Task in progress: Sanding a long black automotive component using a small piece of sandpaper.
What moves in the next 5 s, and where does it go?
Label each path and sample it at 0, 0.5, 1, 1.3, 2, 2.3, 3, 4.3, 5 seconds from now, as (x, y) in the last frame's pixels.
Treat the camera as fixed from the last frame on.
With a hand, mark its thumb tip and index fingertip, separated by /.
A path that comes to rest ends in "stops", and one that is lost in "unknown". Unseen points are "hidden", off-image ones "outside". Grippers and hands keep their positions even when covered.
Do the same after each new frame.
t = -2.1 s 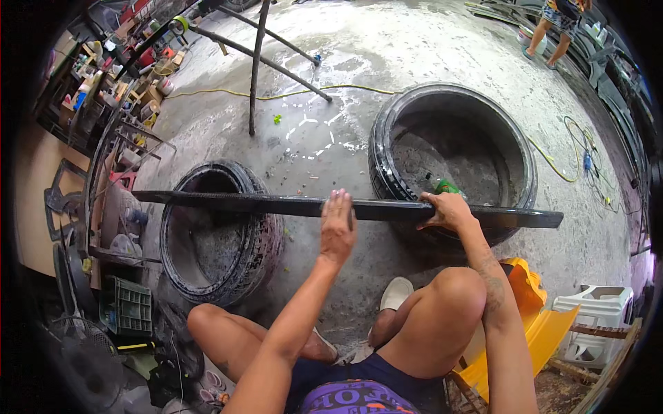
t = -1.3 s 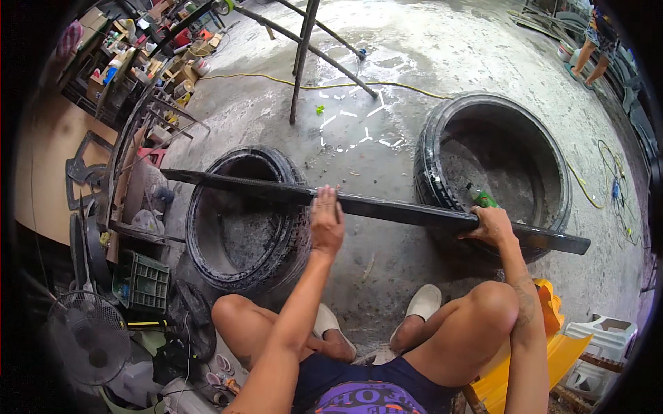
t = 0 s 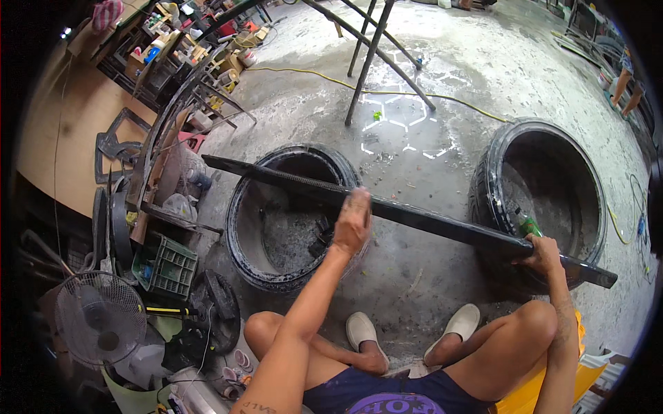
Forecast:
long black carbon-fibre car trim: (404, 214) (398, 215) (398, 214) (396, 213) (402, 216) (405, 216) (429, 223) (426, 224) (417, 223)
small dark sandpaper sheet: (366, 212) (344, 202) (366, 209) (371, 213) (390, 220) (341, 206) (458, 236) (505, 254) (358, 213)
left hand: (369, 210)/(367, 193) (353, 197)/(346, 185) (370, 213)/(369, 195) (361, 206)/(357, 192) (390, 218)/(387, 200) (356, 207)/(351, 191) (452, 241)/(457, 220) (493, 256)/(497, 234) (362, 214)/(357, 199)

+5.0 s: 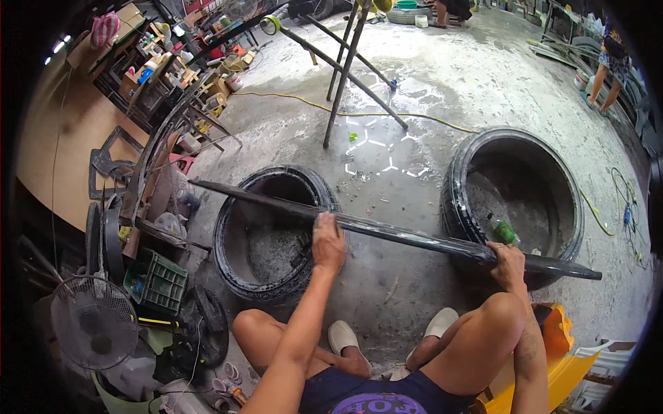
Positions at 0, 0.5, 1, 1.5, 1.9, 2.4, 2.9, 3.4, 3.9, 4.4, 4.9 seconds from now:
long black carbon-fibre car trim: (388, 232) (384, 233) (378, 231) (372, 230) (376, 238) (356, 238) (358, 239) (349, 237) (344, 238) (358, 245) (362, 241)
small dark sandpaper sheet: (335, 225) (376, 234) (465, 266) (419, 252) (377, 245) (309, 233) (339, 237) (318, 231) (288, 221) (353, 242) (371, 249)
left hand: (338, 226)/(333, 212) (379, 243)/(375, 225) (456, 271)/(457, 250) (409, 259)/(408, 237) (373, 250)/(369, 230) (312, 235)/(301, 222) (342, 243)/(332, 225) (320, 237)/(312, 218) (291, 221)/(281, 209) (354, 246)/(344, 226) (368, 255)/(369, 234)
right hand: (485, 266)/(491, 246) (497, 270)/(496, 247) (496, 266)/(493, 246) (503, 271)/(499, 247) (506, 269)/(504, 252) (490, 275)/(491, 251) (495, 278)/(497, 258) (501, 278)/(502, 259) (497, 280)/(499, 259) (496, 280)/(496, 260) (492, 280)/(493, 259)

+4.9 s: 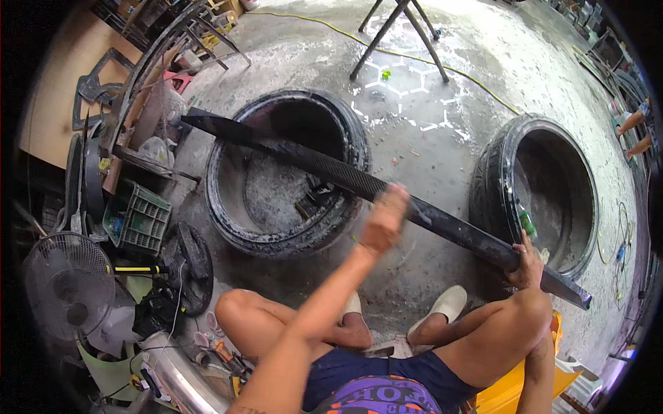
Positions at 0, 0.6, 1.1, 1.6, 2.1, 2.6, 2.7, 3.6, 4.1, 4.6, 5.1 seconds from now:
long black carbon-fibre car trim: (388, 196) (405, 202) (394, 201) (395, 196) (403, 200) (415, 206) (407, 207) (456, 226) (452, 224) (431, 215) (413, 202)
small dark sandpaper sheet: (402, 209) (437, 222) (458, 241) (411, 216) (379, 203) (408, 214) (477, 258) (487, 263) (498, 263) (478, 243) (380, 186)
left hand: (397, 215)/(404, 191) (432, 228)/(438, 205) (454, 253)/(463, 233) (408, 220)/(412, 197) (405, 219)/(409, 197) (423, 229)/(430, 206) (458, 257)/(471, 236) (478, 259)/(500, 248) (488, 259)/(507, 245) (466, 249)/(483, 225) (382, 188)/(380, 168)
right hand: (508, 269)/(516, 248) (511, 268)/(518, 247) (504, 263)/(511, 245) (508, 263)/(515, 245) (508, 266)/(514, 243) (506, 265)/(514, 244) (502, 266)/(509, 243) (511, 265)/(529, 250) (512, 264)/(531, 253) (514, 269)/(532, 253) (518, 265)/(536, 251)

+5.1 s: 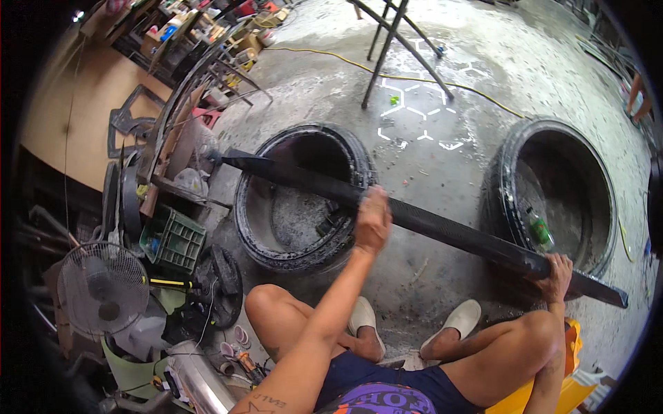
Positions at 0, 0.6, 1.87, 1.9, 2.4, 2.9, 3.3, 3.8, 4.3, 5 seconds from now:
long black carbon-fibre car trim: (420, 220) (413, 218) (410, 214) (408, 213) (425, 224) (426, 225) (429, 222) (431, 213) stops
small dark sandpaper sheet: (384, 207) (377, 210) (327, 191) (325, 190) (417, 223) (469, 241) (471, 239) (387, 270) (377, 277) (423, 287)
small grey sanding block: hidden hidden hidden hidden hidden hidden hidden (380, 268) (371, 274) (417, 283)
left hand: (386, 209)/(384, 191) (379, 210)/(372, 196) (375, 210)/(372, 192) (373, 209)/(370, 192) (417, 228)/(416, 204) (459, 248)/(464, 220) (466, 242)/(467, 219) (382, 263)/(385, 256) (380, 277)/(372, 279) (429, 287)/(414, 286)
right hand: (530, 275)/(547, 258) (535, 278)/(553, 259) (535, 277)/(553, 257) (533, 277)/(551, 257) (532, 277)/(550, 257) (528, 276)/(545, 256) (524, 277)/(542, 252) (558, 334)/(559, 332) (506, 354)/(505, 355) (525, 353)/(523, 348)

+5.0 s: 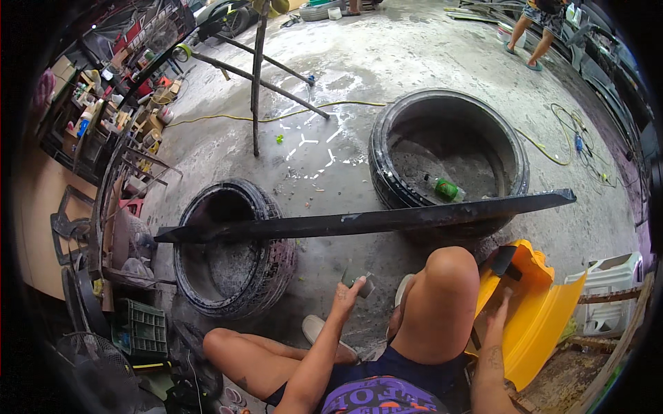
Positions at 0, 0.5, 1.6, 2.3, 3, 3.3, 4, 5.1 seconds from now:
long black carbon-fibre car trim: (357, 223) (357, 223) (357, 223) (357, 223) (357, 223) (357, 223) (357, 223) (332, 223)
small dark sandpaper sheet: (358, 283) (412, 217) (321, 252) (317, 274) (310, 276) (307, 278) (301, 273) (265, 230)
small grey sanding block: (351, 282) (396, 216) (328, 276) (299, 290) (299, 295) (299, 298) (296, 291) (267, 226)
left hand: (362, 279)/(352, 285) (394, 207)/(411, 205) (308, 266)/(327, 265) (284, 272)/(294, 257) (277, 273)/(294, 257) (277, 274)/(295, 259) (274, 267)/(292, 256) (271, 228)/(262, 224)
right hand: (501, 294)/(497, 292) (420, 235)/(422, 214) (329, 247)/(324, 221) (312, 267)/(316, 258) (309, 271)/(304, 261) (305, 276)/(296, 266) (301, 263)/(299, 249) (344, 242)/(337, 205)

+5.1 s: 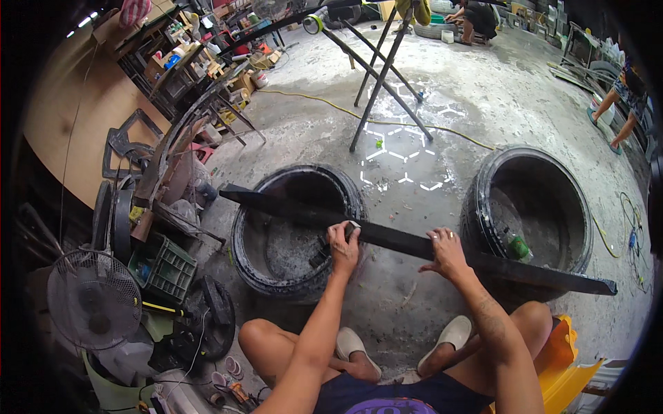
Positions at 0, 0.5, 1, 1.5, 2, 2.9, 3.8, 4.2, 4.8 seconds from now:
long black carbon-fibre car trim: (406, 243) (400, 248) (410, 246) (417, 249) (432, 256) (431, 255) (450, 253) (449, 253) (455, 256)
small dark sandpaper sheet: (350, 230) (337, 223) (346, 233) (358, 227) (398, 237) (420, 243) (423, 227) (401, 215) (448, 237)
small grey sanding block: (353, 227) (337, 221) (351, 227) (358, 225) (401, 235) hidden hidden hidden hidden
left hand: (357, 230)/(348, 223) (351, 225)/(343, 220) (355, 230)/(346, 224) (370, 223)/(355, 224) (413, 235)/(406, 239) (422, 235)/(414, 238) (433, 226)/(425, 228) (424, 214)/(413, 216) (456, 235)/(447, 234)
right hand: (421, 268)/(428, 231) (430, 268)/(433, 246) (474, 272)/(465, 229) (492, 283)/(486, 253) (493, 282)/(491, 264) (493, 282)/(488, 264) (497, 281)/(508, 259) (495, 279)/(511, 263) (510, 283)/(523, 274)

